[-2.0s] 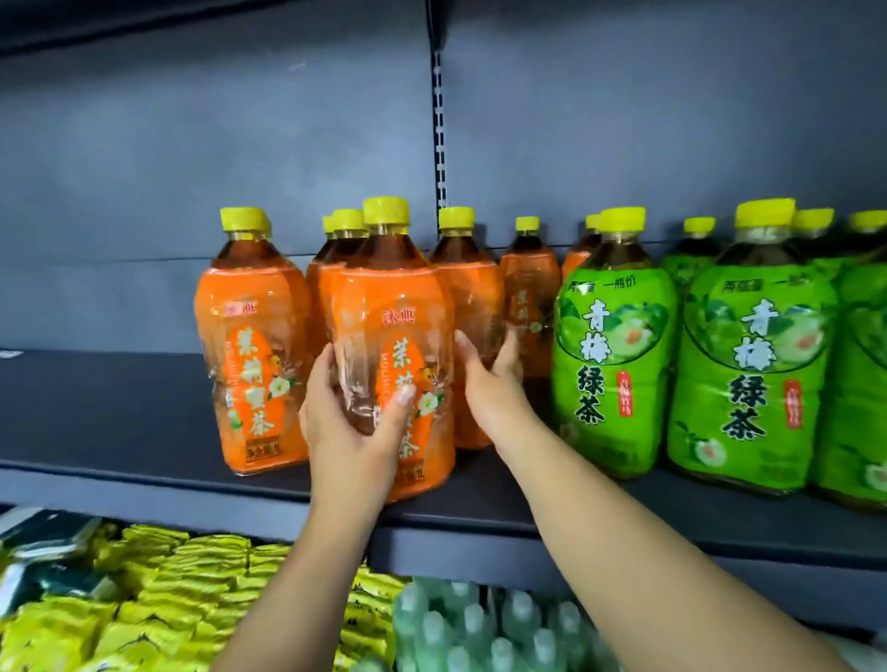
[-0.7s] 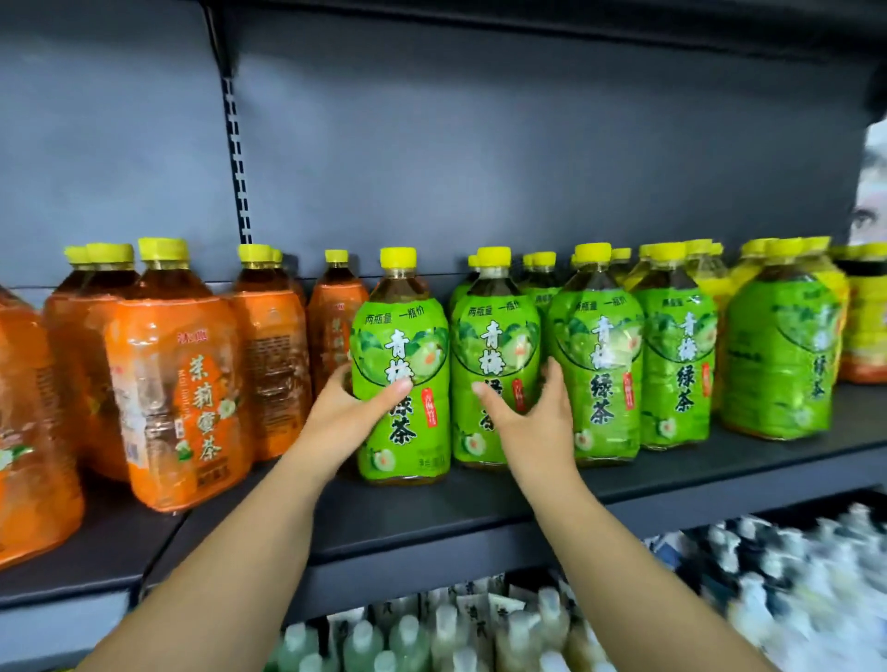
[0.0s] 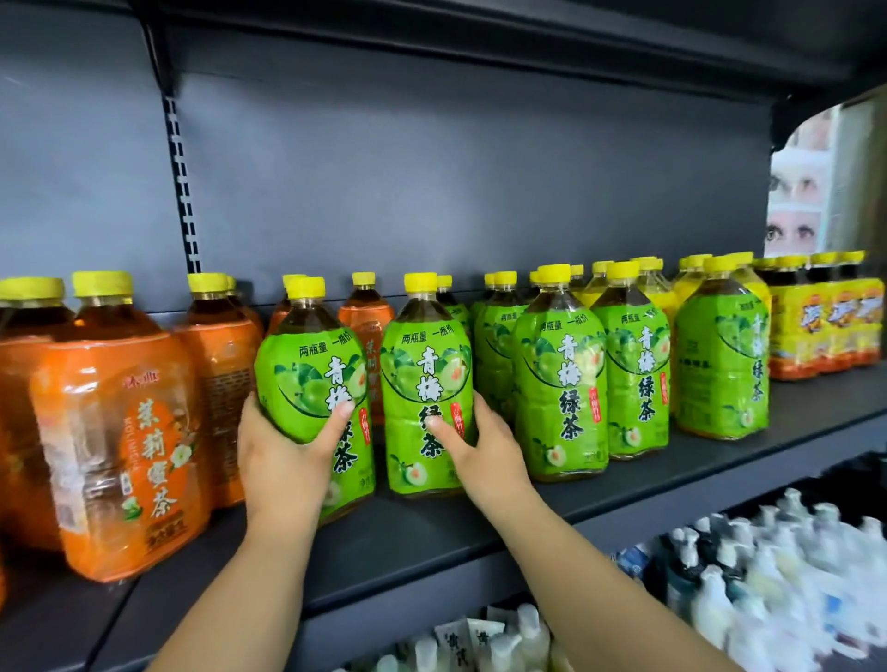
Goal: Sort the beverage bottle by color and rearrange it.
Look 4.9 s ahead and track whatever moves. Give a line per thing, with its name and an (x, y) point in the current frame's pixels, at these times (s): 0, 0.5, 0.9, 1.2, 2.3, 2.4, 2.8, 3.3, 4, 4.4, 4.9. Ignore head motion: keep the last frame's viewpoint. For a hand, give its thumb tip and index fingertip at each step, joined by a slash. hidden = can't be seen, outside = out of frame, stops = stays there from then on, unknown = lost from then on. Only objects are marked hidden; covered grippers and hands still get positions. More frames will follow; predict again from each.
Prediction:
green plum tea bottle: (427, 398) (428, 387) (428, 387) (428, 387) (428, 387) (428, 387) (428, 387) (436, 389) (553, 365) stops
green plum tea bottle: (560, 385) (560, 385) (513, 381) (476, 373) (467, 354) (485, 359) stops
green plum tea bottle: (632, 371) (632, 371) (622, 370) (618, 367) (573, 341) (584, 345) (584, 345) (584, 345) (584, 345) hidden hidden
green plum tea bottle: (721, 358) (721, 358) (721, 358) (721, 358) (721, 358) (721, 358) (726, 348) (669, 370) (614, 360) (632, 358) (632, 358)
left hand: (350, 400)/(272, 378) (567, 395)/(506, 341) (548, 367)/(481, 343) (505, 359)/(434, 345) (493, 348)/(418, 332) (521, 343)/(452, 312) (495, 375)/(414, 335) (472, 381)/(376, 352) (588, 360)/(498, 326) (523, 348)/(470, 326) (350, 412)/(255, 416)
right hand: (425, 416)/(460, 387) (631, 348)/(679, 329) (622, 349)/(632, 338) (617, 344)/(643, 331) (554, 331)/(596, 312) (567, 329)/(606, 292) (686, 358)/(772, 332) (657, 381)/(661, 340) (601, 369)/(624, 362) (615, 364)/(654, 340) (506, 551)/(473, 470)

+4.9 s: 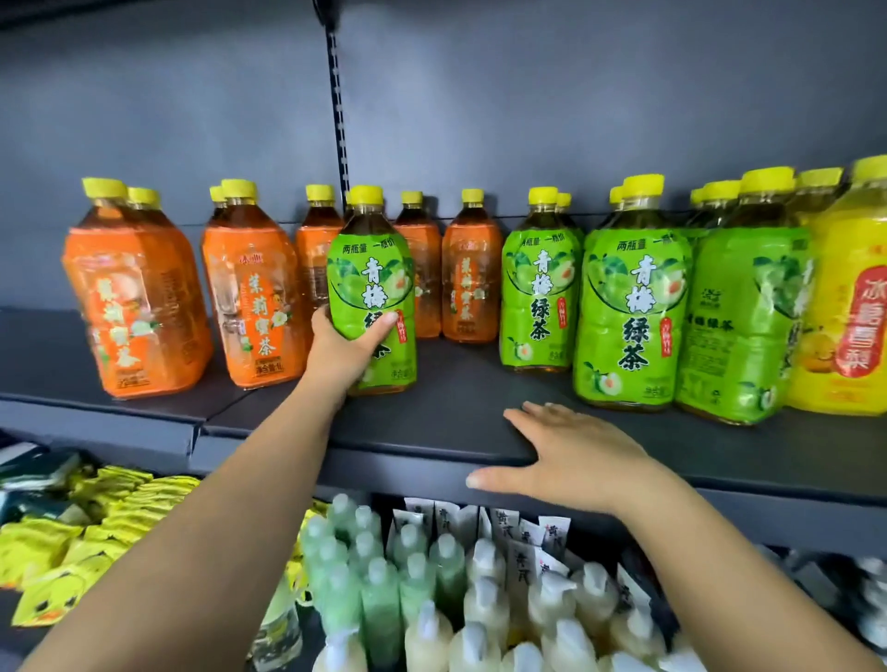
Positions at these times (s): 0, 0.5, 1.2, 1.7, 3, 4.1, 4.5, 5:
orange jasmine tea bottle: (255, 298) (255, 298) (255, 298) (255, 298) (255, 298) (255, 298) (255, 298) (283, 295)
orange jasmine tea bottle: (316, 263) (316, 263) (316, 263) (316, 263) (449, 285) (465, 278) (444, 279) (444, 279)
orange jasmine tea bottle: (136, 305) (136, 305) (136, 305) (136, 305) (304, 301) (373, 281) (363, 284) (363, 284)
green plum tea bottle: (371, 305) (490, 321) (547, 316) stops
left hand: (396, 315)/(336, 305) (504, 341)/(447, 315) (491, 349)/(468, 331) (139, 302)/(42, 277) (320, 331)/(273, 281) (392, 304)/(341, 275) (232, 352)/(263, 346) (183, 389)/(197, 403)
right hand: (467, 467)/(497, 396) (530, 494)/(563, 401) (549, 491)/(575, 427) (289, 262)/(357, 258) (431, 297)/(471, 296) (441, 292)/(498, 298) (292, 260)/(348, 239) (238, 317)/(326, 258)

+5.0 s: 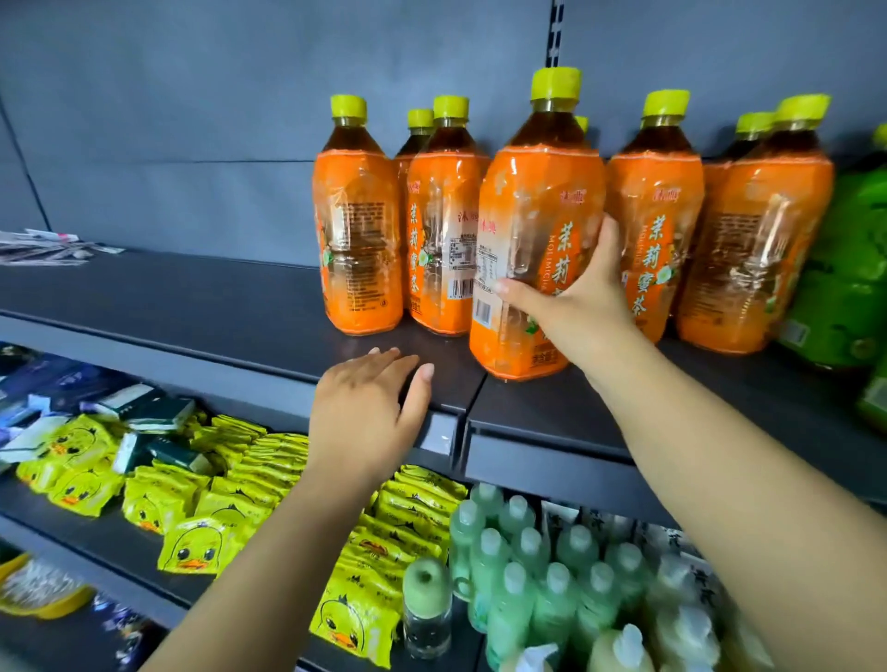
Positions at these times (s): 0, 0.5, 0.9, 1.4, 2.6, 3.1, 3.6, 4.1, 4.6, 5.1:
orange jasmine tea bottle: (538, 249) (788, 270) (834, 271) (811, 275) stops
orange jasmine tea bottle: (443, 233) (443, 233) (443, 233) (443, 233) (539, 232) (514, 226) (514, 226) (514, 226) (514, 226) hidden
orange jasmine tea bottle: (358, 233) (358, 233) (358, 233) (358, 233) (367, 241) (422, 247) (576, 259) (592, 256) (605, 259) (651, 267)
orange jasmine tea bottle: (407, 194) (407, 194) (407, 194) (407, 194) (407, 194) (407, 194) (407, 194) (407, 194) (413, 227) (467, 253)
left hand: (423, 365)/(416, 381) (565, 403)/(539, 414) (560, 406)/(536, 413) (351, 268)/(322, 235) (373, 286)/(340, 229) (413, 303)/(430, 246) (577, 323)/(575, 259) (420, 208)/(372, 185) (434, 268)/(421, 247) (451, 330)/(482, 272)
right hand: (496, 276)/(607, 200) (713, 296)/outside (737, 324)/outside (434, 269)/(508, 207) (509, 271)/(596, 219) (501, 323)/(549, 270) (568, 481)/(597, 378) (510, 374)/(589, 402) (534, 333)/(681, 278) (588, 344)/(723, 303)

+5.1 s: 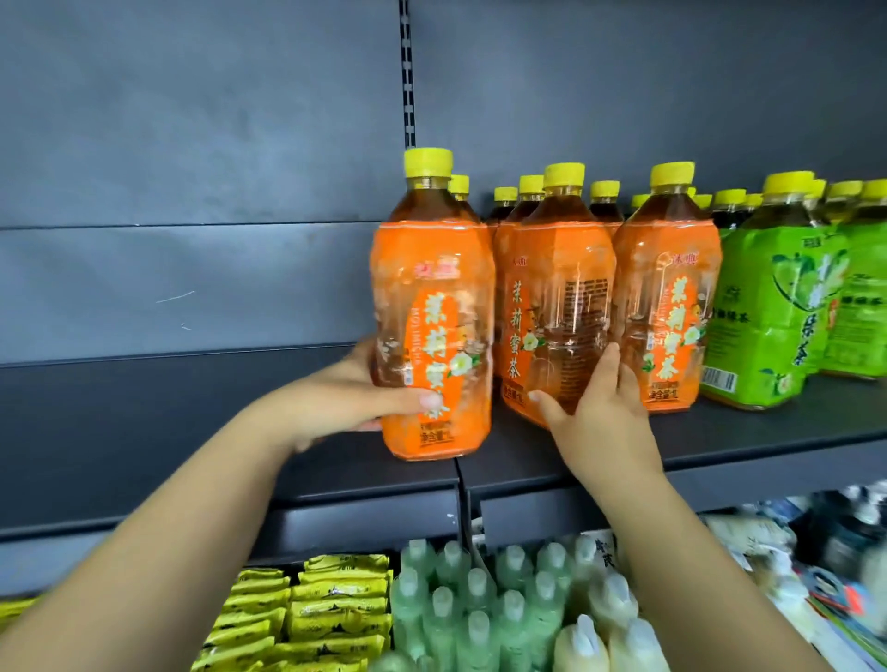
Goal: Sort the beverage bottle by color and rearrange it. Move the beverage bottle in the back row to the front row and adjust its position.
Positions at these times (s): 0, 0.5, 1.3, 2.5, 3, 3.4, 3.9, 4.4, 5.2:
orange jasmine tea bottle: (432, 326) (471, 313) hidden hidden hidden hidden hidden hidden hidden
left hand: (456, 407)/(429, 339) (479, 413)/(418, 373) outside outside outside outside outside outside outside/(840, 276)
right hand: (533, 385)/(616, 333) (624, 440)/(626, 454) outside outside outside outside outside outside outside

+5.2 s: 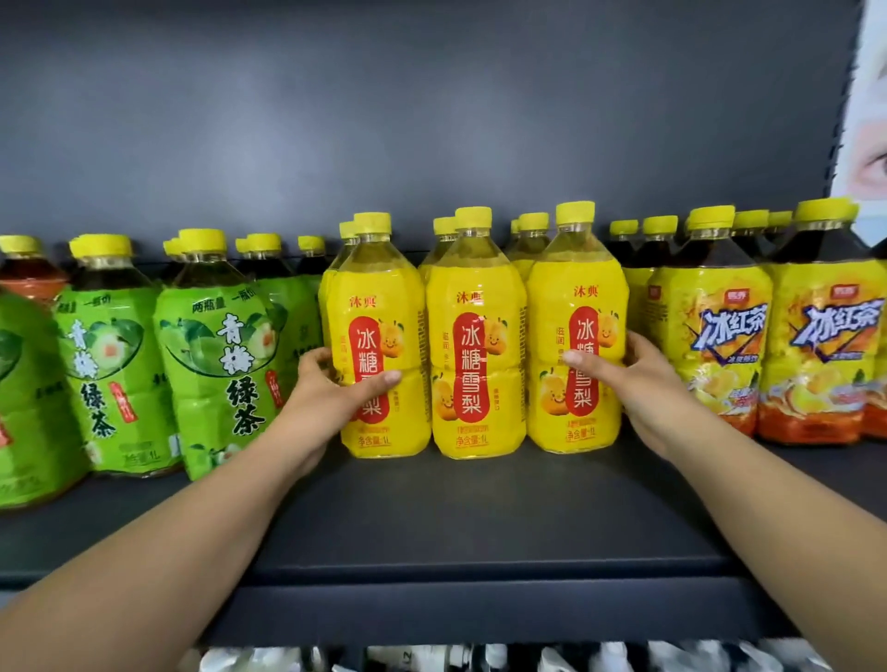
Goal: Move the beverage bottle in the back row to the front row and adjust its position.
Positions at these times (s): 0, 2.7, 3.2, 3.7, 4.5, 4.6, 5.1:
green plum tea bottle: (25, 395) (25, 395) (25, 395) (25, 395) (25, 395) (25, 395) (3, 391)
yellow pear drink bottle: (377, 349) (356, 353) stops
yellow pear drink bottle: (475, 346) (455, 354) stops
yellow pear drink bottle: (575, 342) (557, 351) stops
left hand: (401, 371)/(340, 339) (333, 196)/(390, 233) unknown
right hand: (558, 350)/(580, 319) (555, 164)/(525, 207) unknown

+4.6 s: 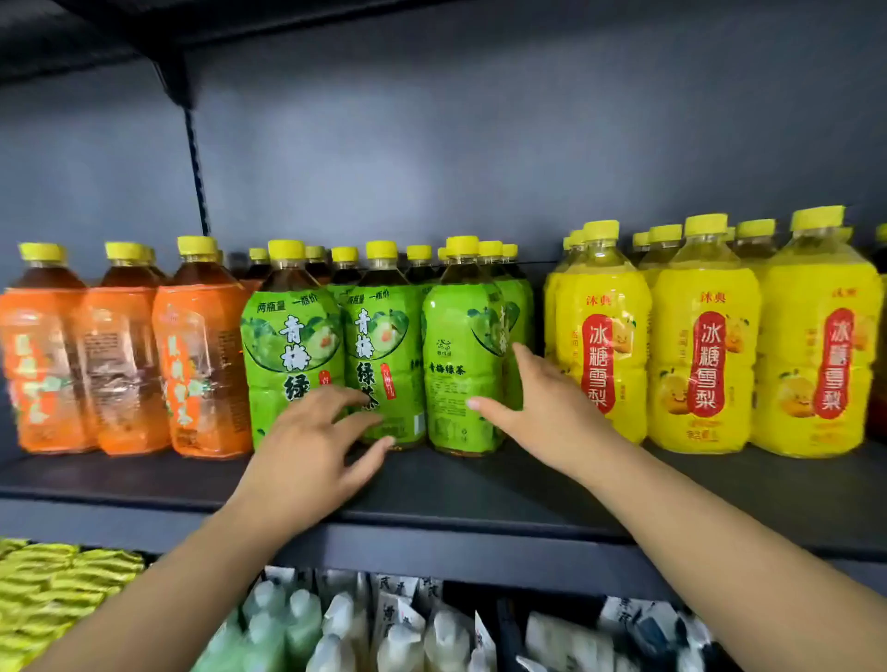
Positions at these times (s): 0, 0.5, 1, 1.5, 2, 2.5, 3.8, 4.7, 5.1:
green plum tea bottle: (294, 358) (294, 365) (313, 361) (299, 358) (297, 359) (278, 363) (273, 363) (320, 352) (320, 350)
green plum tea bottle: (464, 358) (483, 366) (485, 367) (506, 358) (510, 348) (510, 348) (510, 348) (510, 348) (503, 360)
left hand: (394, 422)/(373, 420) (336, 375)/(247, 302) (344, 371)/(274, 294) (330, 366)/(249, 300) (324, 369)/(250, 301) (300, 373)/(230, 306) (287, 375)/(222, 309) (326, 353)/(282, 310) (330, 368)/(310, 333)
right hand: (464, 393)/(507, 329) (449, 368)/(534, 338) (465, 355)/(509, 338) (472, 339)/(549, 294) (371, 318)/(430, 260) (334, 240)/(360, 181) (339, 266)/(350, 265) (455, 323)/(498, 259) (489, 366)/(528, 336)

